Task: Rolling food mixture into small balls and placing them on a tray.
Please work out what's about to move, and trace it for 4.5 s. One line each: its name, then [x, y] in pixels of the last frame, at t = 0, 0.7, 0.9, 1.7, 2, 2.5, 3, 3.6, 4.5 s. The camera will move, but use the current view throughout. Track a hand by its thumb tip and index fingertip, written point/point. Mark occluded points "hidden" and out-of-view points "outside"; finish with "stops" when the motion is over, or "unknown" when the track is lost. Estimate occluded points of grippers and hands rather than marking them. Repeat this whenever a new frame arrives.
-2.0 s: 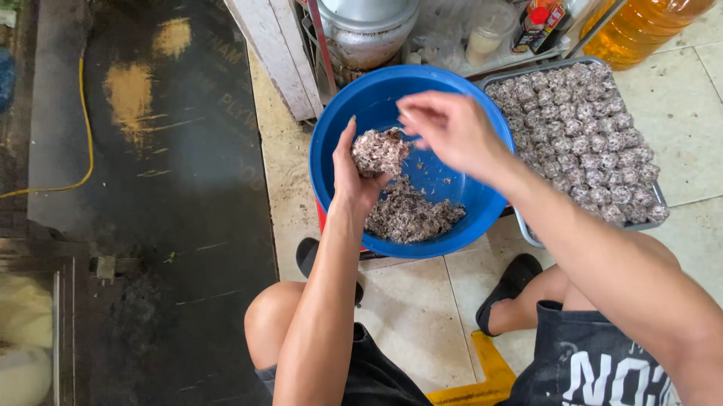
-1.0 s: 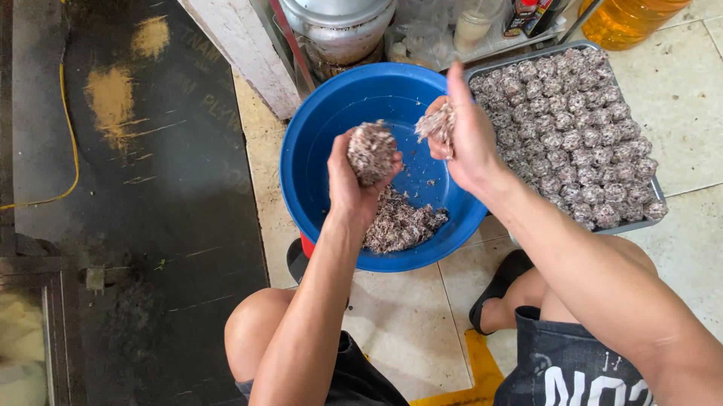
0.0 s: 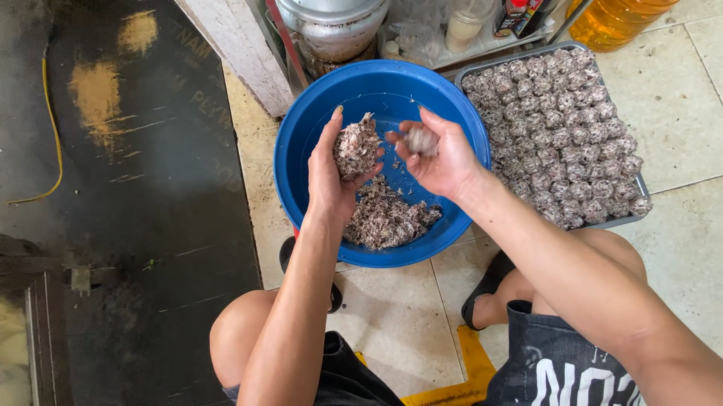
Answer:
large lump of minced food mixture: [356, 148] [352, 139] [349, 138] [363, 141] [369, 149] [366, 165] [351, 152] stops
small speckled food ball: [420, 140] [424, 151] [433, 149] [523, 73] hidden hidden hidden hidden hidden
small speckled food ball: hidden hidden hidden hidden hidden [383, 138] [405, 125] [417, 155] [388, 147]
left hand: [335, 116]/[363, 122] [327, 106]/[359, 110] [325, 106]/[354, 111] [341, 106]/[368, 118] [326, 108]/[380, 129] [348, 128]/[374, 132] [321, 125]/[349, 129] [316, 122]/[348, 124] [321, 119]/[352, 129]
right hand: [422, 104]/[402, 124] [431, 112]/[419, 137] [436, 105]/[433, 131] [515, 82]/[521, 62] [487, 66]/[479, 62] [347, 120]/[373, 142] [418, 79]/[397, 121] [414, 113]/[413, 143] [347, 150]/[347, 133]

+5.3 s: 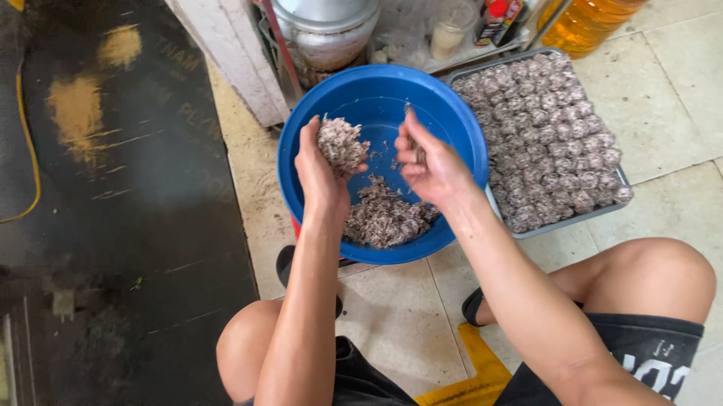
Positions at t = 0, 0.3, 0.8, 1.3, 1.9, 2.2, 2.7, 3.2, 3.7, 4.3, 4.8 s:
large lump of minced food mixture: [341, 144] [345, 145] [347, 145] [354, 145] [370, 152] [372, 163] [362, 163] [370, 165] [357, 153] [376, 170] [375, 172]
small speckled food ball: [419, 155] [411, 151] [425, 154] [511, 121] hidden hidden hidden hidden hidden hidden hidden
small speckled food ball: hidden hidden hidden hidden hidden hidden [374, 138] [392, 131] [422, 152] [423, 142] [423, 131]
left hand: [312, 120]/[340, 122] [315, 118]/[342, 122] [319, 118]/[346, 123] [328, 117]/[355, 122] [323, 114]/[380, 121] [337, 125]/[379, 138] [338, 124]/[366, 147] [351, 133]/[378, 144] [329, 125]/[355, 130] [321, 112]/[375, 130] [324, 108]/[379, 140]
right hand: [415, 117]/[407, 132] [424, 121]/[410, 131] [429, 117]/[421, 143] [512, 93]/[503, 111] [441, 99]/[444, 96] [356, 136]/[369, 134] [345, 127]/[365, 135] [357, 121]/[378, 140] [422, 119]/[424, 139] [387, 127]/[372, 135] [411, 135]/[401, 129]

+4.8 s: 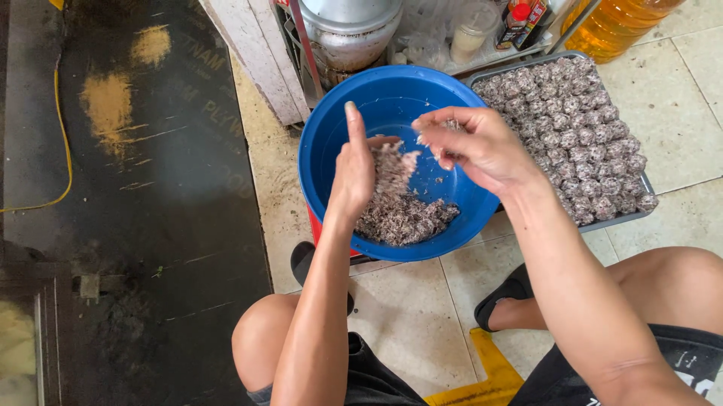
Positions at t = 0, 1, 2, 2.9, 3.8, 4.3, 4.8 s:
large lump of minced food mixture: [392, 169] [381, 159] [381, 156] [396, 163] [384, 169] stops
small speckled food ball: [441, 130] [428, 176] [475, 143] hidden hidden hidden hidden
small speckled food ball: hidden hidden hidden hidden [400, 141] [417, 132] [407, 129]
left hand: [346, 106]/[396, 139] [336, 103]/[385, 127] [340, 102]/[391, 125] [363, 106]/[397, 135] [350, 121]/[405, 140] [364, 118]/[401, 157] [357, 114]/[402, 148]
right hand: [428, 134]/[419, 128] [436, 141]/[425, 156] [486, 113]/[470, 121] [494, 112]/[492, 105] [369, 136]/[387, 143] [382, 121]/[386, 128] [374, 132]/[391, 141]

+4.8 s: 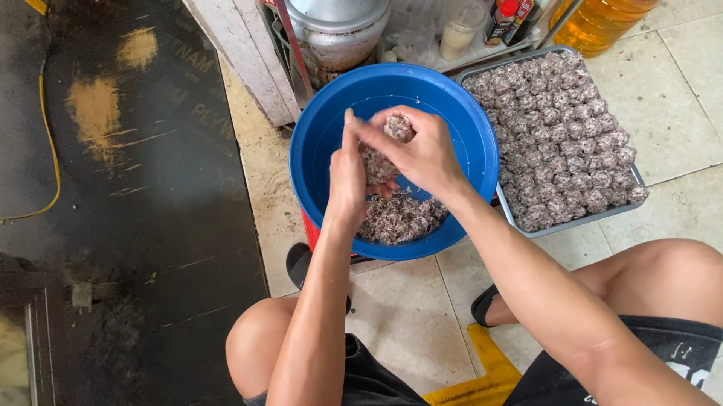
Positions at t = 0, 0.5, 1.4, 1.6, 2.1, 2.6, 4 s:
large lump of minced food mixture: [377, 164] [371, 153] [377, 167] [374, 164] [369, 158] [371, 153] [391, 147]
small speckled food ball: [398, 127] [423, 146] [396, 131] [398, 132] [431, 154] [426, 156] [528, 132]
left hand: [347, 113]/[393, 146] [350, 110]/[379, 144] [389, 145]/[388, 145] [384, 145]/[384, 145] [373, 133]/[380, 133] [374, 117]/[379, 133] [395, 109]/[401, 129]
right hand: [364, 131]/[382, 140] [425, 110]/[420, 125] [407, 129]/[393, 105] [413, 123]/[401, 100] [442, 118]/[439, 151] [423, 131]/[416, 144] [512, 134]/[520, 121]

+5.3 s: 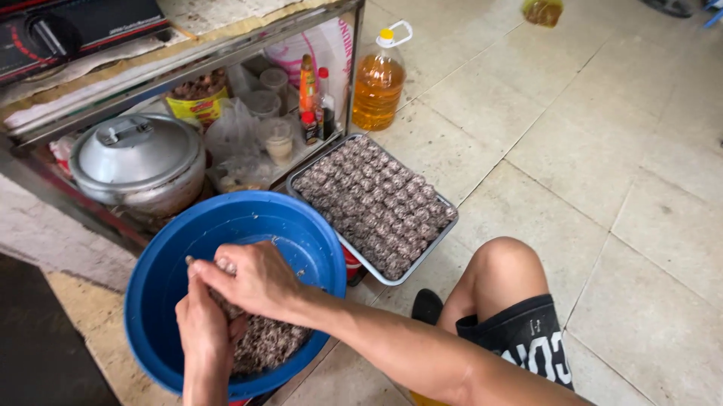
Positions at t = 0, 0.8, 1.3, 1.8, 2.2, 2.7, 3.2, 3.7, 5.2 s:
large lump of minced food mixture: [226, 302] [198, 291] [194, 291] [199, 290] [197, 290] [197, 290] [203, 279] [225, 280] [203, 295]
small speckled food ball: [226, 266] [266, 258] [247, 279] [271, 280] [275, 282] [258, 275] [313, 230] [367, 215] hidden
left hand: [190, 269]/[228, 286] [153, 274]/[206, 288] [147, 276]/[202, 283] [156, 270]/[202, 284] [155, 270]/[201, 284] [154, 270]/[202, 281] [164, 271]/[203, 247] [198, 269]/[234, 252] [146, 278]/[213, 265]
right hand: [194, 267]/[232, 278] [260, 228]/[257, 245] [249, 253]/[232, 262] [264, 252]/[262, 269] [262, 256]/[263, 274] [259, 254]/[243, 264] [313, 208]/[300, 213] [358, 221]/[358, 210] [265, 227]/[268, 258]

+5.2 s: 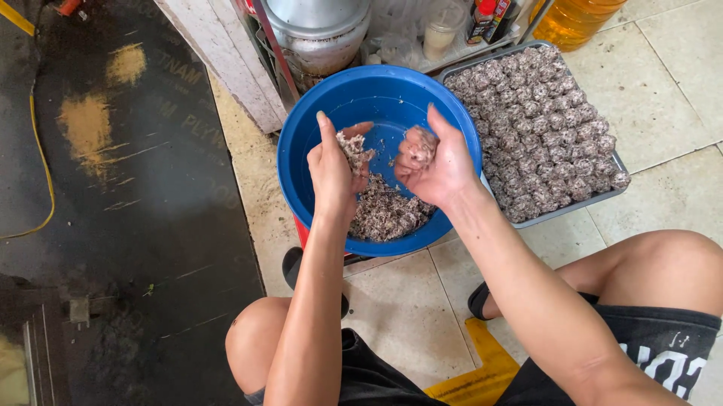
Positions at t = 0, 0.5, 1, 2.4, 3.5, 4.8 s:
large lump of minced food mixture: [355, 151] [362, 156] [356, 156] [352, 151] [355, 149] [370, 146]
small speckled food ball: [421, 150] [412, 161] [389, 160] [409, 171] [403, 167] [535, 106]
left hand: [319, 114]/[370, 128] [350, 128]/[372, 130] [337, 136]/[323, 113] [338, 115]/[360, 121] [342, 114]/[363, 119] [363, 110]/[377, 118]
right hand: [431, 107]/[422, 140] [408, 118]/[403, 148] [360, 159]/[353, 143] [399, 140]/[389, 139] [411, 145]/[396, 150] [542, 75]/[538, 93]

